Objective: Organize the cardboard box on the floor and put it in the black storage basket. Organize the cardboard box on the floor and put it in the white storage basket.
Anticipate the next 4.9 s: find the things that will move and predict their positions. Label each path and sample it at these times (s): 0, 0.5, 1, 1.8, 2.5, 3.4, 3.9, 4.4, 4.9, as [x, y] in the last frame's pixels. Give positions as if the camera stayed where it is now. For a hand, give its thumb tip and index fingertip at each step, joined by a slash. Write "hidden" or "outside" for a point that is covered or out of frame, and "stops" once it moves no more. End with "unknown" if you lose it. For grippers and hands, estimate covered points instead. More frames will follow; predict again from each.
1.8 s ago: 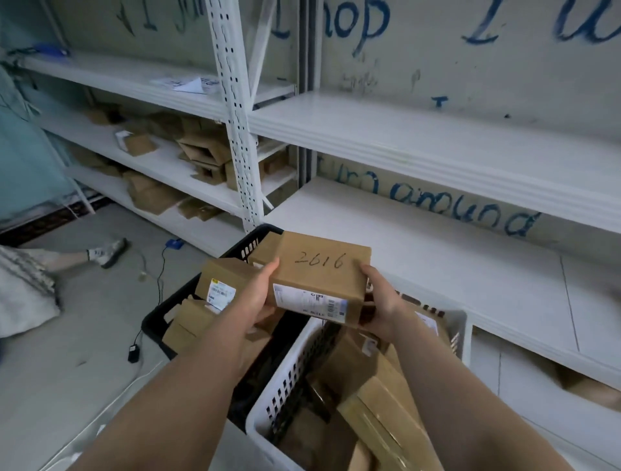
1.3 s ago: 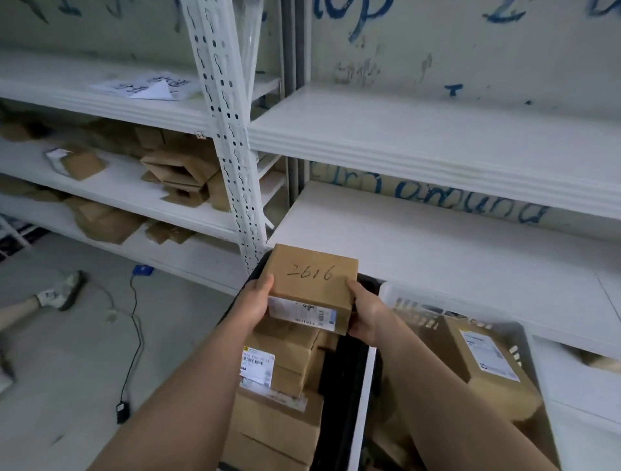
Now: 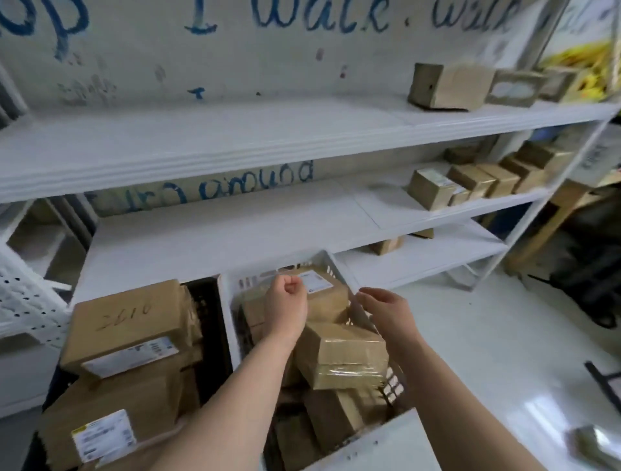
small cardboard box with yellow-cornered label: [597, 447] [597, 447] [597, 447] [597, 447] [612, 455] outside outside outside [546, 423]
left hand: [299, 280]/[304, 281] [592, 377]/[603, 385] outside outside [617, 432]/outside outside outside outside outside/[567, 468]
right hand: [358, 298]/[356, 297] outside outside outside outside outside outside outside [600, 387]/[586, 392]

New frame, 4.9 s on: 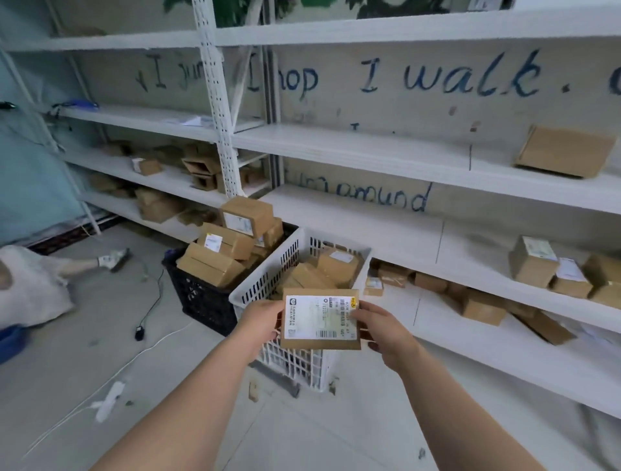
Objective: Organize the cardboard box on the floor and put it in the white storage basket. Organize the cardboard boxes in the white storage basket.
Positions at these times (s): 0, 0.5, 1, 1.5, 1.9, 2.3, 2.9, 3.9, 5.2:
tape-wrapped cardboard box with greenish label: [306, 278] [306, 278] [306, 278] [306, 278] [306, 278] [306, 278] [309, 284] [315, 247] [337, 239]
small cardboard box with yellow-cornered label: [321, 319] [287, 274] [320, 247] [323, 246] [308, 244] [310, 260] [308, 251] stops
left hand: [286, 305]/[293, 312] [256, 257]/[261, 256] [291, 229]/[293, 228] [300, 223]/[302, 225] [289, 222]/[288, 224] [293, 237]/[293, 239] [301, 261]/[297, 273] [291, 219]/[296, 239] [296, 253]/[296, 256]
right hand: [354, 313]/[343, 307] [310, 257]/[304, 258] [333, 242]/[328, 237] [333, 234]/[330, 234] [320, 231]/[315, 233] [322, 247]/[319, 248] [322, 274]/[321, 278] [339, 244]/[331, 246] [337, 261]/[335, 263]

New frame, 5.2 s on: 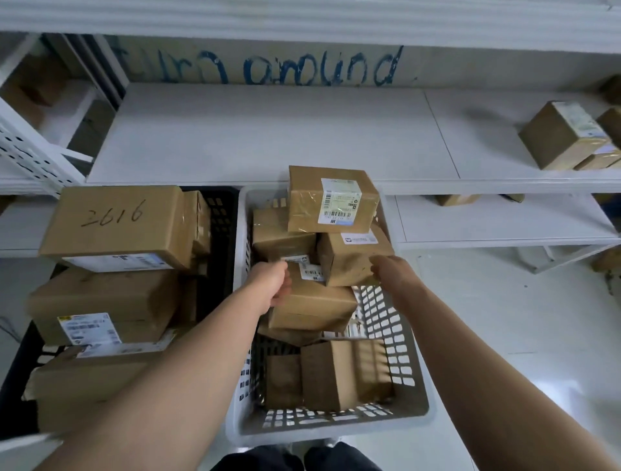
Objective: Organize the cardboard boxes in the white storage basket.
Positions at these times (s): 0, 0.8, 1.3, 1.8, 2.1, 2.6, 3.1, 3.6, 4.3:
cardboard box with wide white and blue label: [344, 374] [344, 379] [371, 385] [354, 358] [351, 346] [347, 332] [339, 335] [339, 359] [352, 367]
left hand: [284, 266]/[291, 275] [314, 341]/[317, 349] [329, 336]/[339, 345] [306, 307]/[298, 324] [310, 311]/[308, 318] [298, 303]/[303, 316] [306, 296]/[296, 323] [299, 317]/[289, 336] [317, 342]/[316, 356]
right hand: [371, 260]/[366, 262] [354, 355]/[348, 351] [353, 358]/[361, 338] [398, 371]/[386, 308] [390, 378]/[379, 301] [389, 284]/[380, 306] [379, 283]/[381, 312] [369, 388]/[363, 310] [386, 385]/[363, 318]

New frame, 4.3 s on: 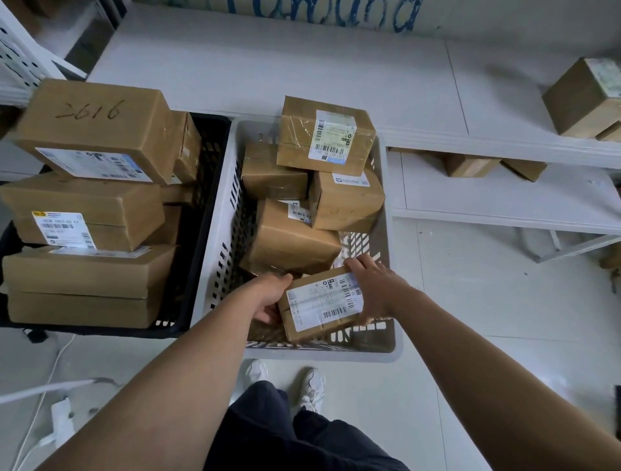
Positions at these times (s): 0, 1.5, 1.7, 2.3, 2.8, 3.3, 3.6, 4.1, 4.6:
cardboard box with wide white and blue label: [325, 303] [332, 286] [326, 276] [334, 235] [328, 223] [330, 222] [331, 223] [332, 226] [344, 253]
small flat cardboard box with white label: [266, 332] [266, 332] [266, 332] [266, 332] [277, 322] [264, 314] [281, 315] [257, 316] [266, 308]
left hand: [293, 275]/[292, 291] [276, 267]/[281, 270] [269, 280]/[269, 286] [275, 284]/[262, 270] [298, 303]/[265, 293] [296, 309]/[263, 284] [288, 321]/[268, 285] [285, 309]/[252, 286] [264, 311]/[253, 279]
right hand: [357, 323]/[344, 258] [346, 314]/[346, 250] [342, 305]/[343, 235] [344, 270]/[366, 197] [334, 260]/[361, 194] [339, 259]/[363, 194] [340, 261]/[366, 196] [340, 264]/[367, 198] [359, 283]/[371, 215]

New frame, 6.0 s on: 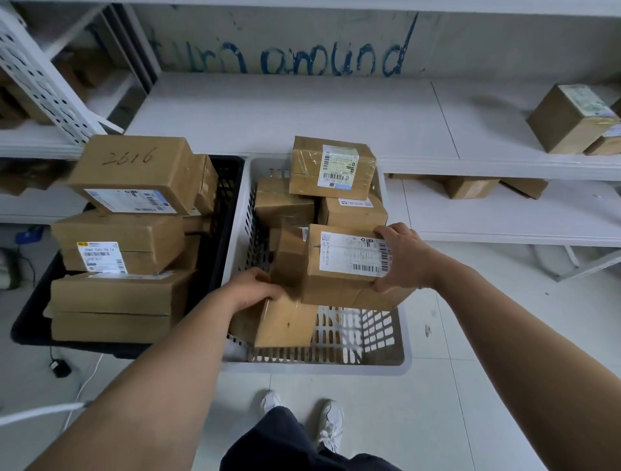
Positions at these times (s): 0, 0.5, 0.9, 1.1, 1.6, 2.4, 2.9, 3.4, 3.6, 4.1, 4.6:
cardboard box with wide white and blue label: [351, 266] [345, 298] [333, 327] [329, 332] [327, 338] [336, 343] stops
small flat cardboard box with white label: [278, 320] [254, 280] [264, 297] [265, 300] [260, 300] [296, 282] [293, 304] [276, 317] [274, 314] [279, 306] [283, 306]
left hand: [283, 296]/[275, 279] [276, 258]/[255, 249] [291, 279]/[266, 259] [290, 284]/[267, 264] [287, 281]/[263, 265] [270, 251]/[268, 265] [265, 280]/[264, 290] [275, 304]/[262, 303] [292, 329]/[273, 287] [297, 321]/[269, 280] [295, 319]/[268, 278]
right hand: [368, 291]/[370, 229] [365, 325]/[359, 260] [346, 351]/[348, 288] [348, 349]/[347, 294] [350, 346]/[347, 308] [336, 266]/[325, 277] [324, 272]/[315, 300] [310, 293]/[307, 309] [308, 287]/[303, 298] [337, 265]/[344, 273] [356, 229]/[354, 234]

